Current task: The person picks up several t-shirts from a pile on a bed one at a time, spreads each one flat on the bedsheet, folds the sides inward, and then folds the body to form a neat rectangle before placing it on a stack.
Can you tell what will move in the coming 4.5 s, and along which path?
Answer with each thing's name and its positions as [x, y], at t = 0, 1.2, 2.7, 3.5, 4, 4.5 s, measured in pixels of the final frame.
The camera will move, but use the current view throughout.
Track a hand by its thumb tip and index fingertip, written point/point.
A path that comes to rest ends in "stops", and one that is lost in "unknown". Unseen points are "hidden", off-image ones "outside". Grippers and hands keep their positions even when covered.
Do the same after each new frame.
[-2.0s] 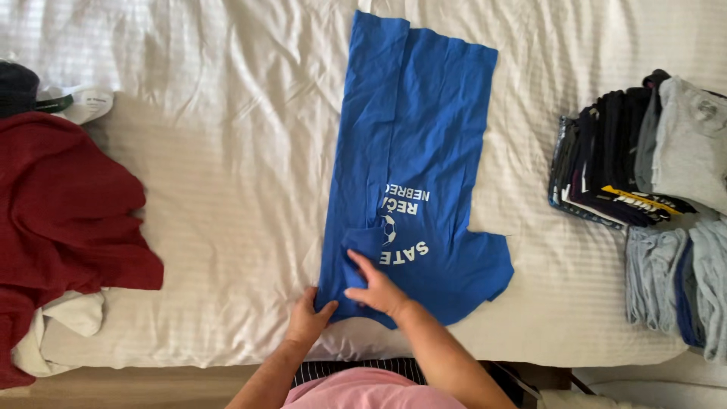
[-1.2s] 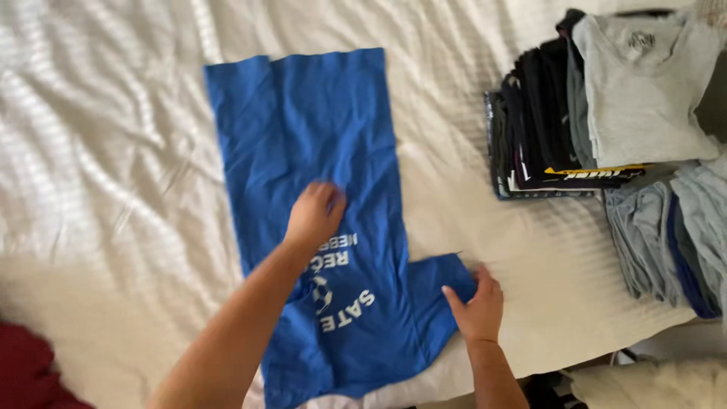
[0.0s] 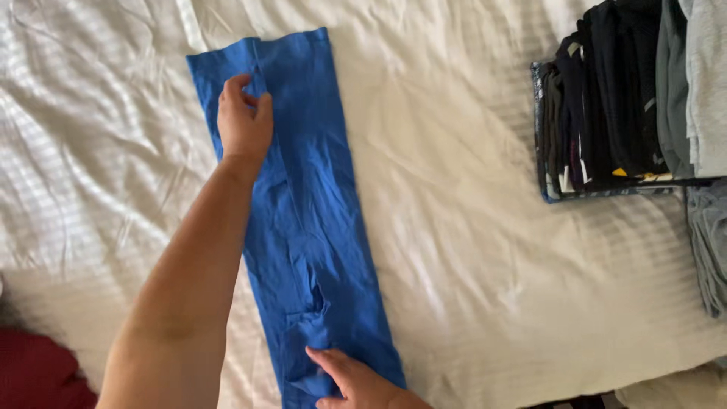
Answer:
blue t-shirt with white print: [302, 236] [300, 247] [301, 220] [295, 225] [302, 203] [283, 250]
left hand: [264, 97]/[250, 82] outside [357, 310]/[349, 302] [218, 172]/[209, 172] [219, 92]/[214, 99] [204, 207]/[196, 201]
right hand: [322, 404]/[310, 351] outside [350, 400]/outside [357, 174]/[367, 175] [321, 69]/[344, 69] [345, 179]/[349, 170]

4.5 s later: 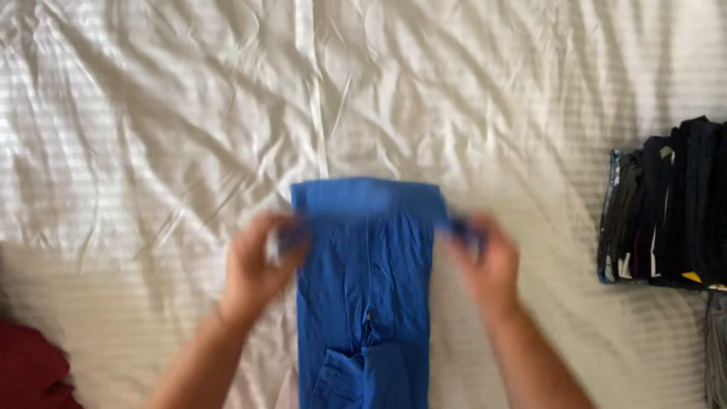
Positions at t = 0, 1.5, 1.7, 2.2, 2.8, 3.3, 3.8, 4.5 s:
blue t-shirt with white print: [366, 295] [363, 325] [364, 339] [361, 336] [359, 279] [361, 290] [363, 296] [360, 300]
left hand: [301, 237]/[296, 230] [307, 280]/[292, 280] [297, 323]/[289, 305] outside/[344, 401] [297, 285]/[301, 292] [295, 250]/[296, 263] [297, 256]/[287, 245] [318, 299]/[309, 279]
right hand: [450, 236]/[454, 227] [411, 282]/[432, 269] [428, 307]/[438, 291] outside/[395, 407] [425, 289]/[425, 302] [432, 253]/[430, 269] [426, 240]/[447, 231] [417, 333]/[399, 343]

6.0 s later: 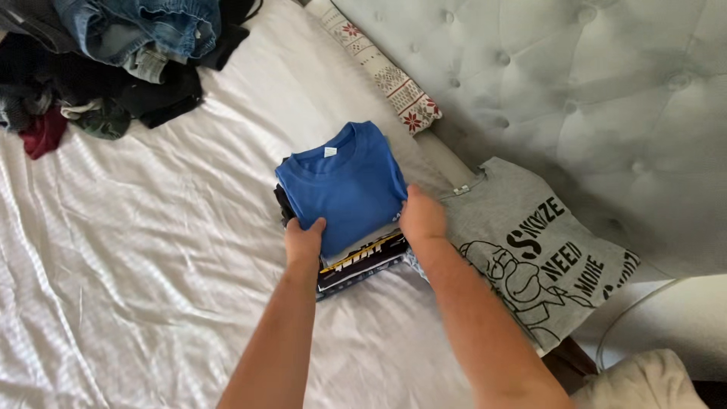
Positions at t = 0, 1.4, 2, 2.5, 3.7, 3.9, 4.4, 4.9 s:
right hand: [404, 199]/[408, 200] outside outside outside unknown

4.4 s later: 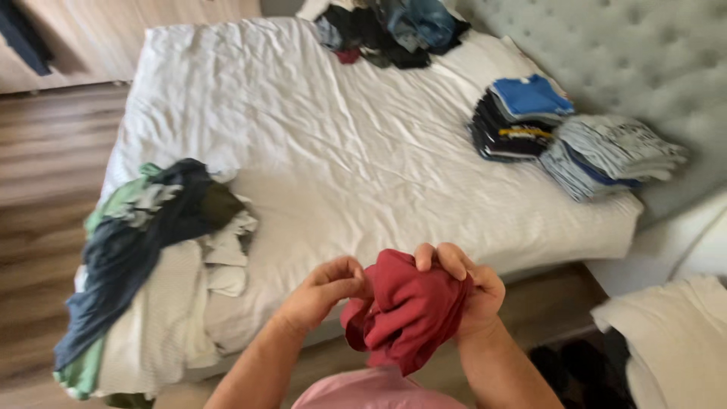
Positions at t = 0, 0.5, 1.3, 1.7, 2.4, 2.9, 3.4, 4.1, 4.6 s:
dark red t-shirt: [407, 309] [456, 306] [442, 281] [455, 273] [438, 260] [482, 242] [514, 235] [431, 203] [401, 128]
left hand: [363, 282]/[366, 276] [457, 248]/[470, 244] [503, 202]/[497, 211] [470, 227]/[466, 237] [436, 257]/[450, 246] [421, 255]/[406, 233] [407, 210]/[408, 206] [336, 98]/[339, 95] [319, 19]/[317, 22]
right hand: [468, 277]/[463, 274] [591, 337]/[583, 332] [551, 265]/[550, 279] [555, 219]/[548, 230] [544, 198]/[537, 189] [657, 124]/[642, 127] [718, 145]/[709, 143] [610, 118]/[606, 115] [505, 35]/[503, 29]

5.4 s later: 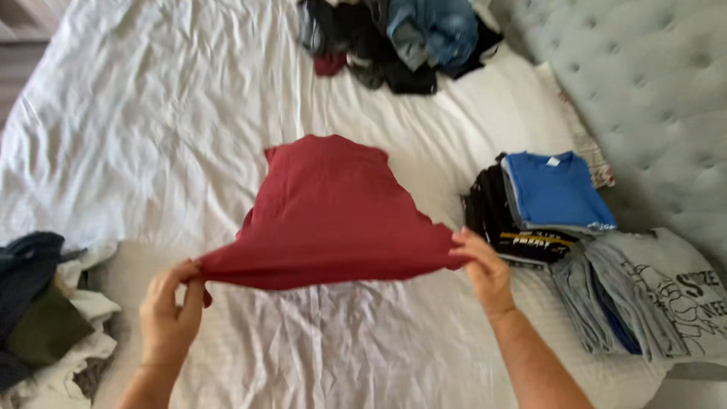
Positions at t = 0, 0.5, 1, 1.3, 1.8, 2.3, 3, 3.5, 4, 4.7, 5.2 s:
dark red t-shirt: [329, 222] [332, 286] [336, 289] [345, 292] [330, 289] [338, 271] [370, 276] [365, 284] [366, 284] [361, 288] [354, 274]
left hand: [194, 283]/[198, 272] [251, 395]/[253, 388] [208, 335]/[195, 339] [219, 322]/[214, 320] [221, 353]/[225, 351] [289, 326]/[298, 321] [297, 407]/[293, 366] outside/[301, 397] outside/[297, 393] [400, 199]/[395, 200] [370, 189]/[372, 185]
right hand: [466, 261]/[450, 254] [435, 370]/[425, 358] [448, 305]/[465, 297] [464, 306]/[472, 304] [260, 198]/[272, 196] [284, 182]/[282, 182] [369, 326]/[381, 321] [377, 330]/[378, 331] [381, 330]/[381, 327] [462, 320]/[461, 321] [406, 324]/[399, 325]

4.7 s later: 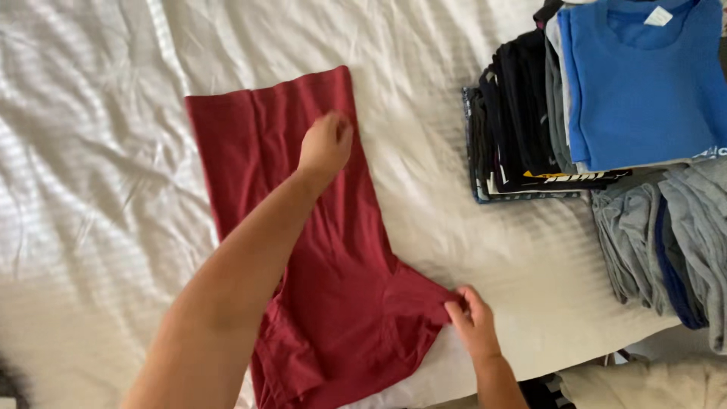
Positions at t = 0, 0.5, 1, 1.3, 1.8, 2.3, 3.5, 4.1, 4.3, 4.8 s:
dark red t-shirt: [321, 244] [300, 247] [285, 249] [289, 238] [288, 242] [290, 247] [285, 240] [289, 249] [289, 249] [296, 234]
left hand: [346, 133]/[340, 133] [296, 112]/[301, 101] [240, 324]/[240, 337] [267, 368]/[255, 350] [282, 361]/[274, 352] [293, 380]/[295, 357] [305, 318]/[308, 315] [199, 232]/[195, 228] [184, 162]/[183, 160] [200, 116]/[198, 119]
right hand: [449, 302]/[449, 300] [358, 378]/[351, 366] [374, 391]/[388, 353] [379, 393]/[377, 375] [381, 396]/[383, 385] [380, 396]/[379, 377] [337, 377]/[342, 389] [341, 242]/[345, 249] [318, 144]/[323, 144] [290, 95]/[300, 97]

